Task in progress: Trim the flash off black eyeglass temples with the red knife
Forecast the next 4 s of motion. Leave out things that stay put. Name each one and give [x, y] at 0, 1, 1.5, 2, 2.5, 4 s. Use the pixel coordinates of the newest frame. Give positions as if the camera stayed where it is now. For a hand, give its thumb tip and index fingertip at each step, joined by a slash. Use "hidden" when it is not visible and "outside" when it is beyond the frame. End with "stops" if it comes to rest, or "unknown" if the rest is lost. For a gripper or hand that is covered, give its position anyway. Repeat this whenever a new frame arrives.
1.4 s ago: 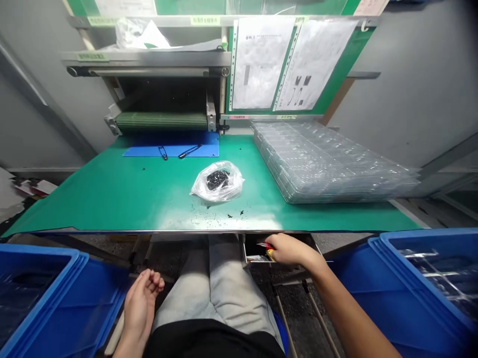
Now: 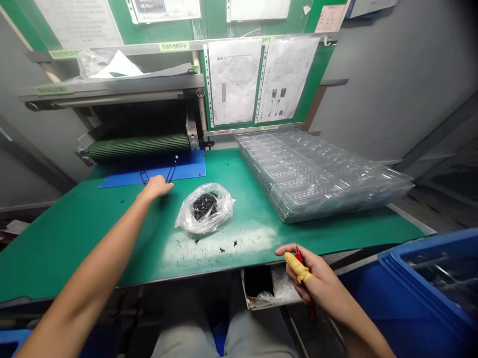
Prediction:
red-handled cutter: [302, 268] outside outside outside outside [208, 311]
black plastic eyeglass temple: hidden outside outside outside outside [181, 307]
right hand: [283, 265]/[279, 255] outside outside outside outside [206, 315]/[217, 320]

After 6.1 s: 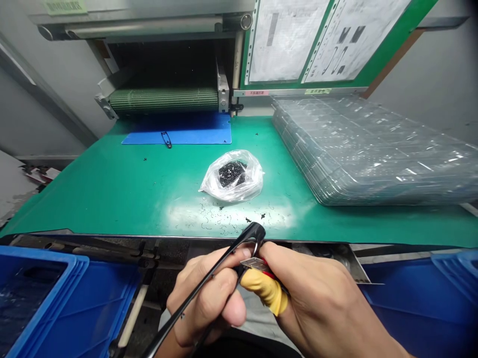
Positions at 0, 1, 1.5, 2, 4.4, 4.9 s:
red-handled cutter: [258, 266] [339, 253] [305, 198] [310, 216] [291, 270] [295, 273]
black plastic eyeglass temple: [205, 293] [246, 202] [275, 174] [264, 168] stops
metal drawer: [344, 261] [344, 261] [321, 265] [303, 268] [314, 277] [314, 277]
left hand: [250, 290]/[232, 276] [265, 210]/[272, 226] [359, 216]/[362, 202] [288, 287]/[299, 290] unknown
right hand: [272, 267]/[266, 284] [314, 217]/[303, 227] [293, 202]/[298, 198] [294, 191]/[288, 196] [292, 275]/[290, 261] [274, 253]/[277, 248]

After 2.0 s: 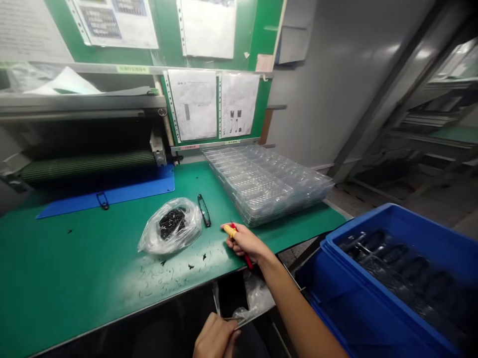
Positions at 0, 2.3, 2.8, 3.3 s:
red-handled cutter: [239, 244] [245, 305] [246, 307] [247, 310]
metal drawer: [245, 298] [257, 296] stops
right hand: [223, 226]/[221, 231] [245, 311]/[242, 296] [228, 292]/[230, 285] [252, 325]/[255, 315]

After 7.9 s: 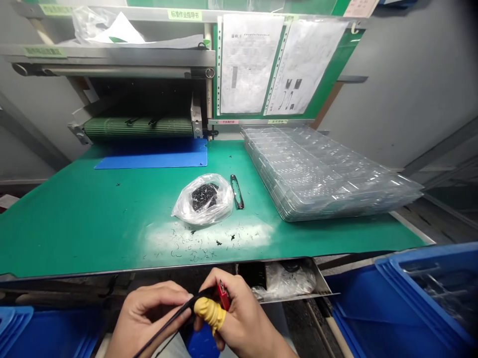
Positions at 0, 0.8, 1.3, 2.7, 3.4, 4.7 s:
red-handled cutter: [223, 295] [227, 247] [232, 283] [228, 274] [255, 258] [220, 298]
black plastic eyeglass temple: [170, 322] [165, 257] [206, 224] [155, 316] [219, 218] [199, 310]
left hand: [189, 308]/[195, 309] [202, 244]/[196, 241] [205, 196]/[203, 193] [197, 286]/[202, 286] [212, 208]/[218, 202] [221, 255]/[214, 306]
right hand: [187, 315]/[200, 305] [199, 240]/[206, 244] [236, 239]/[230, 247] [195, 282]/[209, 288] [243, 228]/[241, 242] [241, 288]/[233, 299]

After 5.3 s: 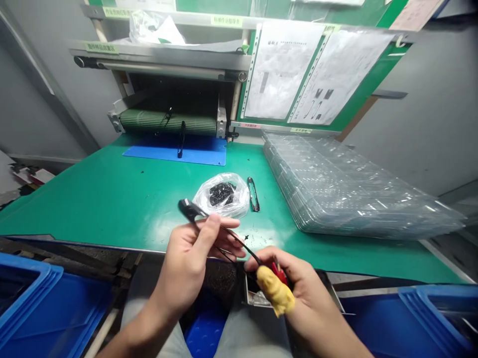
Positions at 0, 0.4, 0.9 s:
red-handled cutter: [278, 272] [292, 229] [258, 272]
black plastic eyeglass temple: [223, 233] [244, 297] [239, 281]
left hand: [225, 219]/[240, 229] [242, 263]/[271, 286] [262, 276]/[262, 324]
right hand: [257, 264]/[255, 269] [262, 227]/[279, 246] [280, 274]/[266, 274]

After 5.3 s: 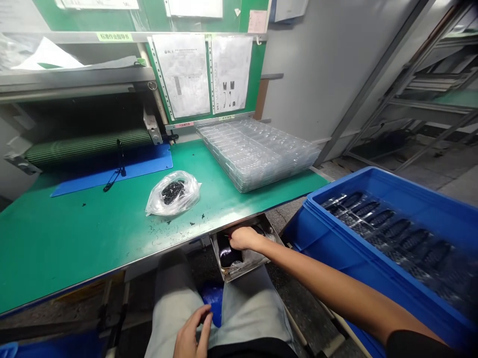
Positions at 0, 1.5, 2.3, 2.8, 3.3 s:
red-handled cutter: hidden [250, 249] hidden hidden [239, 243]
black plastic eyeglass temple: [121, 157] [121, 157] [126, 164] [82, 227] hidden
right hand: [229, 244]/[231, 238] [251, 252]/[245, 241] [240, 236]/[236, 238] [231, 242]/[234, 239] [238, 247]/[239, 242]

